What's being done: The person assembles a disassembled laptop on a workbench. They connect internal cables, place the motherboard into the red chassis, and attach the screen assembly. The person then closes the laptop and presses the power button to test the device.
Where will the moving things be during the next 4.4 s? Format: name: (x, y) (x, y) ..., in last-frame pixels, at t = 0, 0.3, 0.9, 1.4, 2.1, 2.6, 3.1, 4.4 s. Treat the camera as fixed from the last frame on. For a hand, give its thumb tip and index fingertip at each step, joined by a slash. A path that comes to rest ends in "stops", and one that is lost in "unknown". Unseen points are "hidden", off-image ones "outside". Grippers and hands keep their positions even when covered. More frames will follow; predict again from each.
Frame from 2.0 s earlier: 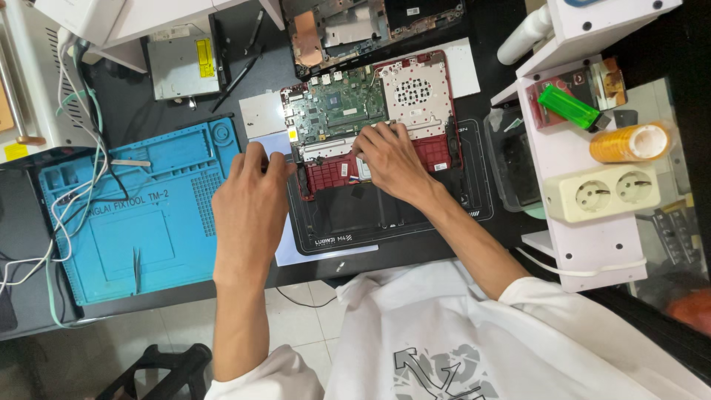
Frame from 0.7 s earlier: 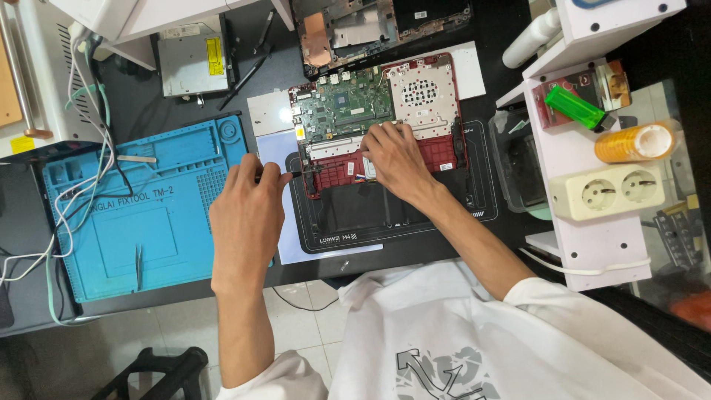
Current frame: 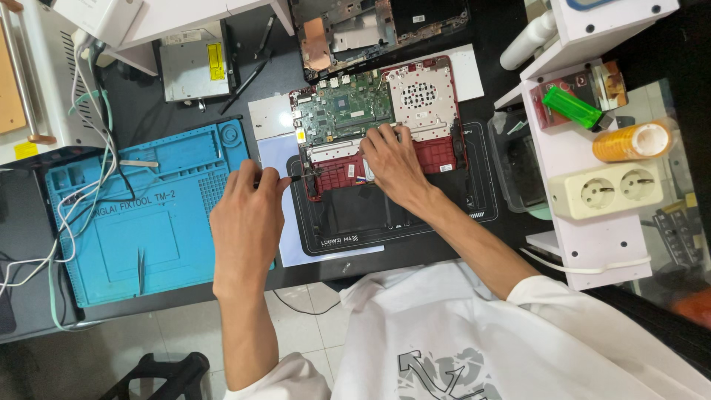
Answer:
black precision screwdriver: (290, 179) (292, 179) (298, 179) (309, 199) (285, 192) stops
flat black laptop battery: (380, 206) (380, 206) (380, 206) (380, 206) (380, 206) (385, 209) (374, 183) (371, 14)
left hand: (285, 179)/(271, 188) (285, 179)/(270, 188) (292, 179)/(280, 187) (303, 196)/(301, 202) (271, 227)/(266, 231) (315, 216)/(303, 214) (288, 195)/(297, 200) (297, 94)/(298, 78)
right hand: (375, 161)/(367, 148) (365, 159)/(369, 151) (352, 168)/(355, 160) (352, 182)/(351, 174) (418, 219)/(417, 179) (421, 228)/(419, 178) (426, 173)/(430, 153) (429, 32)/outside

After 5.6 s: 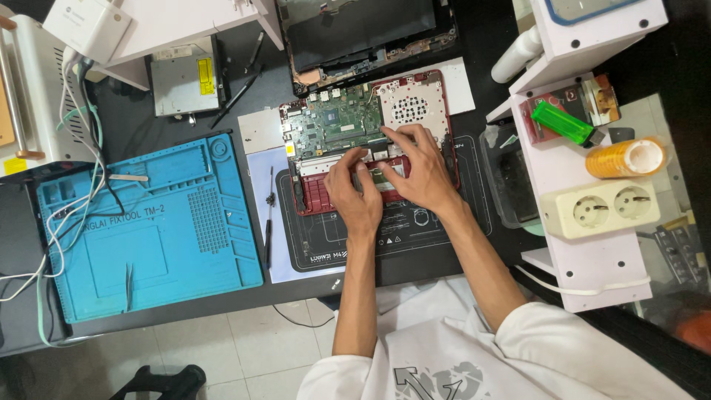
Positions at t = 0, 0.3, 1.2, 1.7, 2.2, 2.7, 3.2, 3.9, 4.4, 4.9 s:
black precision screwdriver: (269, 218) (269, 218) (269, 218) (269, 218) (269, 218) (269, 218) (269, 218) (269, 218) (259, 215) (234, 167)
left hand: (361, 165)/(358, 150) (349, 165)/(342, 149) (320, 162)/(296, 147) (296, 124)/(295, 101) (280, 120)/(282, 92) (293, 158)/(275, 145) (295, 160)/(282, 148) (292, 158)/(278, 147) (262, 237)/(256, 237) (249, 190)/(242, 186)
right hand: (382, 168)/(386, 128) (372, 148)/(386, 128) (375, 126)/(383, 114) (369, 128)/(378, 111) (368, 127)/(379, 110) (369, 119)/(376, 114) (377, 121)/(382, 123) (376, 121)/(380, 118) (376, 124)/(379, 116) (373, 122)/(379, 108)

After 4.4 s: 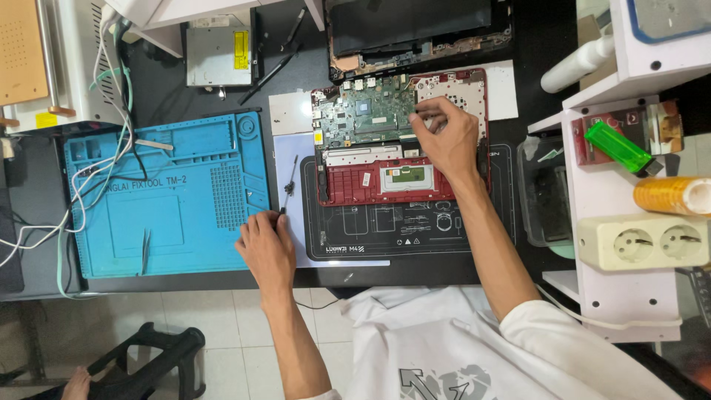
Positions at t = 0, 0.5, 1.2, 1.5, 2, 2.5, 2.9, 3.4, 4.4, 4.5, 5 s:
black precision screwdriver: (286, 201) (268, 153) (323, 138) (326, 136) (329, 138) (318, 146) (276, 118) (278, 105) (291, 87) stops
left hand: (282, 219)/(276, 219) (276, 172)/(268, 167) (328, 150)/(321, 146) (327, 148)/(322, 147) (327, 150)/(324, 148) (320, 150)/(315, 143) (262, 125)/(258, 116) (265, 112)/(265, 108) (284, 89)/(277, 74) (289, 86)/(277, 77) (285, 95)/(272, 87)
right hand: (414, 117)/(418, 109) (412, 115)/(420, 101) (340, 147)/(343, 139) stops

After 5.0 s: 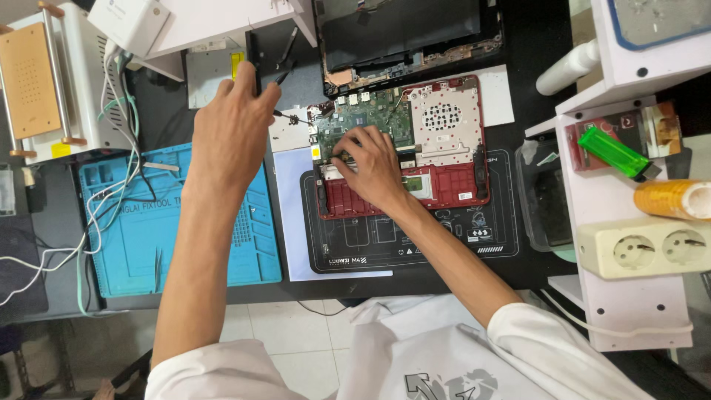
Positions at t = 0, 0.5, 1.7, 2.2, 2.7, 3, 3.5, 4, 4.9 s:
black precision screwdriver: (274, 112) (267, 121) (252, 197) (267, 185) (267, 171) (247, 175) (255, 207) (268, 187) (255, 214)
left hand: (274, 116)/(261, 110) (263, 124)/(250, 122) (247, 221)/(251, 225) (266, 207)/(264, 212) (268, 188)/(263, 198) (254, 190)/(251, 200) (263, 227)/(260, 235) (272, 207)/(269, 215) (259, 235)/(257, 244)
right hand: (333, 162)/(338, 153) (333, 162)/(338, 153) (283, 135)/(277, 132) (410, 146)/(410, 135) (430, 145)/(427, 138) (432, 145)/(428, 139) (428, 144)/(425, 139) (420, 165)/(420, 149) (422, 166)/(421, 154)

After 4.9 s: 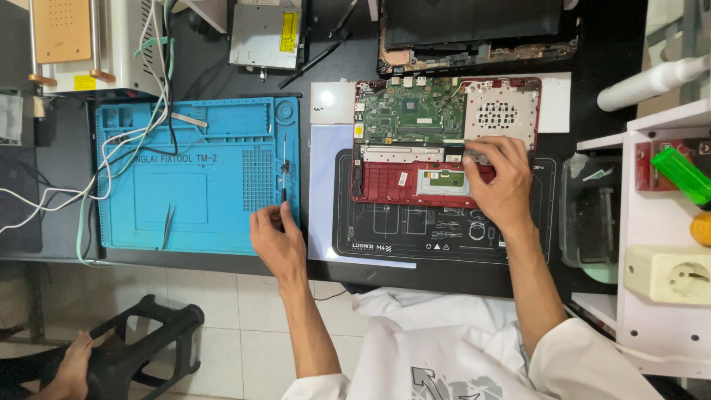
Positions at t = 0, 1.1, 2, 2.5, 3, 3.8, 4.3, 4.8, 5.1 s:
black precision screwdriver: (284, 182) (309, 160) stops
green laptop motherboard: (410, 111) (410, 111) (401, 109) (374, 104) (419, 108) (427, 110) stops
small black laptop speaker: (357, 178) (357, 178) (357, 178) (357, 178) (357, 176) (358, 173) (356, 170) (394, 152) (413, 147)
left hand: (285, 204)/(281, 213) (374, 152)/(354, 134) (347, 127)/(342, 133) (319, 126)/(317, 131) (361, 129)/(358, 133) (367, 176)/(353, 164) (358, 174)/(350, 166) (396, 156)/(385, 148) (416, 156)/(414, 144)
right hand: (468, 159)/(469, 146) (454, 170)/(474, 135) (466, 163)/(479, 135) (468, 166)/(478, 137) (483, 171)/(487, 144) (520, 180)/(534, 176) (522, 179)/(539, 172) stops

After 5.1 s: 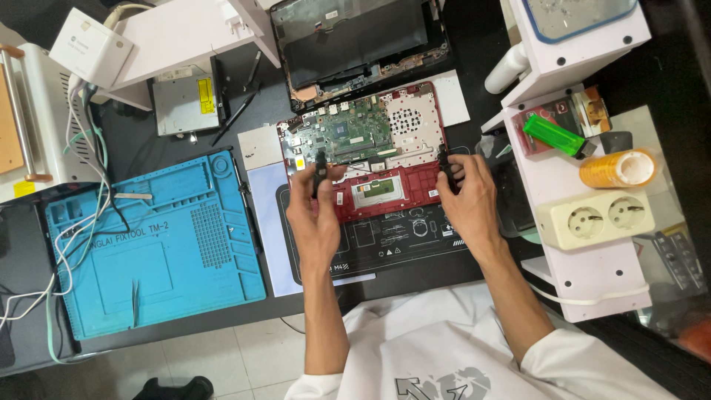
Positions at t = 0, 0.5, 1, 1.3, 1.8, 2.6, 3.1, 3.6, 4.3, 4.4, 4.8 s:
green laptop motherboard: (340, 133) (340, 133) (340, 133) (340, 133) (340, 133) (340, 133) (337, 139) (334, 138) (343, 35) stops
small black laptop speaker: (320, 173) (371, 212) (343, 163) (349, 151) (392, 184) (330, 31) (331, 53) (331, 53) hidden hidden hidden
small black laptop speaker: (446, 168) (448, 170) (441, 179) (457, 176) (406, 187) (370, 103) (349, 54) (349, 54) hidden hidden hidden
left hand: (330, 179)/(327, 169) (376, 219)/(378, 212) (355, 174)/(361, 164) (354, 167)/(363, 150) (398, 203)/(390, 178) (340, 54)/(339, 22) (286, 149)/(274, 134) (286, 155)/(272, 138) (293, 69)/(292, 45) (282, 88)/(284, 68) (292, 134)/(289, 127)
right hand: (442, 174)/(452, 160) (442, 171)/(449, 159) (433, 183)/(438, 171) (446, 183)/(443, 166) (413, 200)/(397, 176) (400, 178)/(399, 158) (390, 170)/(396, 137) (389, 156)/(391, 126) (402, 58)/(399, 30) (409, 77)/(406, 51) (375, 127)/(361, 104)

